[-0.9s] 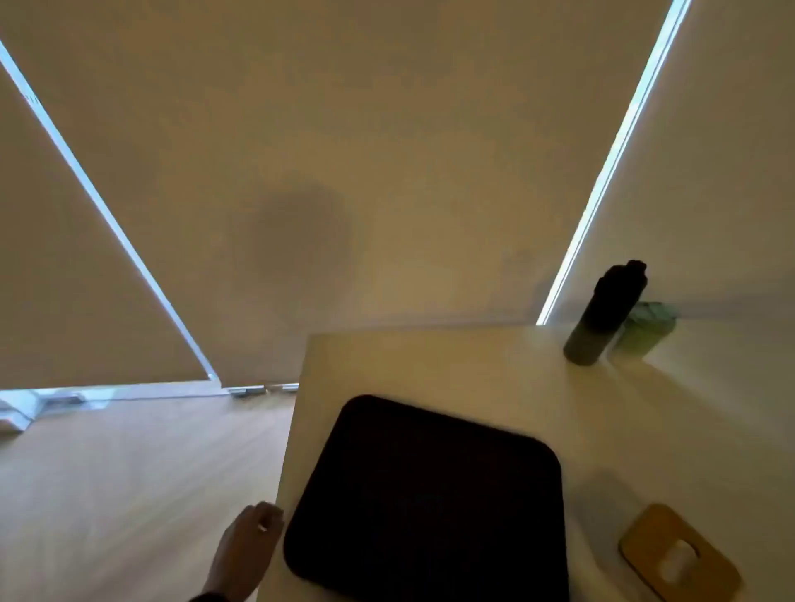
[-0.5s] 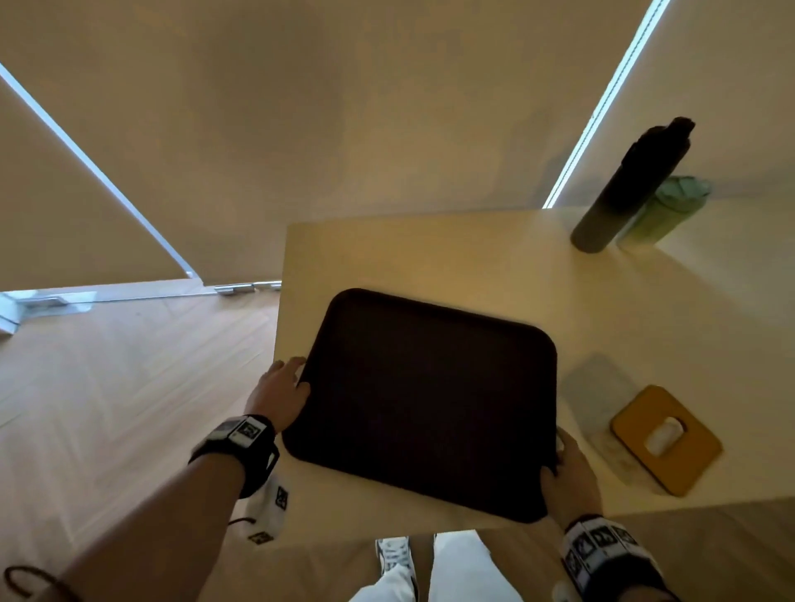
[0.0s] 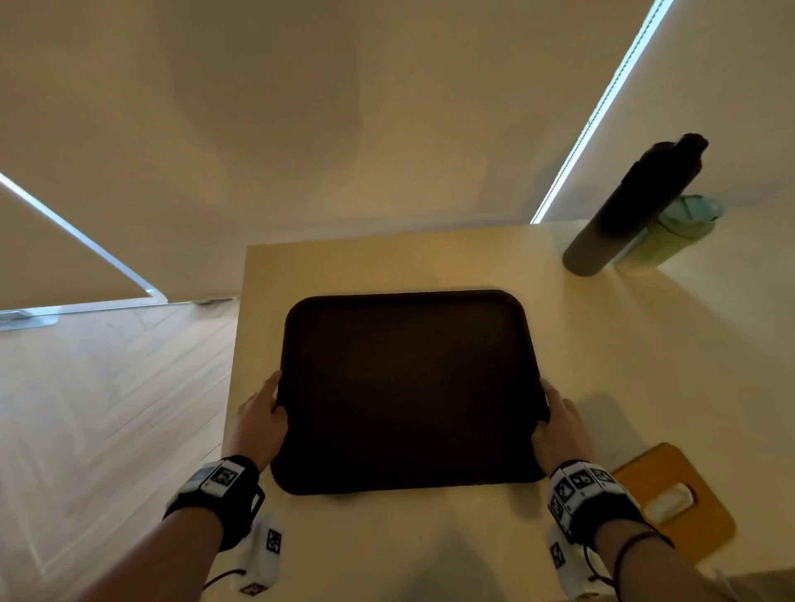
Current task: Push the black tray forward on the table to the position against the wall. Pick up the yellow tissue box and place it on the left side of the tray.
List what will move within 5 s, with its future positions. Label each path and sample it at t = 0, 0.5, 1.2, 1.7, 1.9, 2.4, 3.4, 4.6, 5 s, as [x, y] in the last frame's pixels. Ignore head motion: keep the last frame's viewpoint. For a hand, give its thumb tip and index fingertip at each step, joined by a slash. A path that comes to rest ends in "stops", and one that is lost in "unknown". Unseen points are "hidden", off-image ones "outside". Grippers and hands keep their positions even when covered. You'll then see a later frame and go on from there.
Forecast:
black tray: [409, 387] [433, 319] [439, 301] stops
yellow tissue box: [671, 503] [671, 503] [671, 503] [671, 503] [671, 503] [671, 503] [460, 370] [274, 259] [277, 256]
left hand: [278, 407]/[284, 368] [313, 341]/[315, 309] [325, 323]/[323, 293] [325, 322]/[323, 292] [335, 315]/[320, 287] [607, 427]/[606, 416] [424, 339]/[427, 332] [218, 239]/[220, 244] [236, 255]/[238, 253]
right hand: [546, 424]/[541, 378] [557, 343]/[551, 307] [560, 323]/[553, 287] [562, 324]/[556, 290] [569, 317]/[580, 288] [748, 510]/[759, 498] [499, 361]/[499, 343] [296, 237]/[307, 222] [297, 250]/[295, 232]

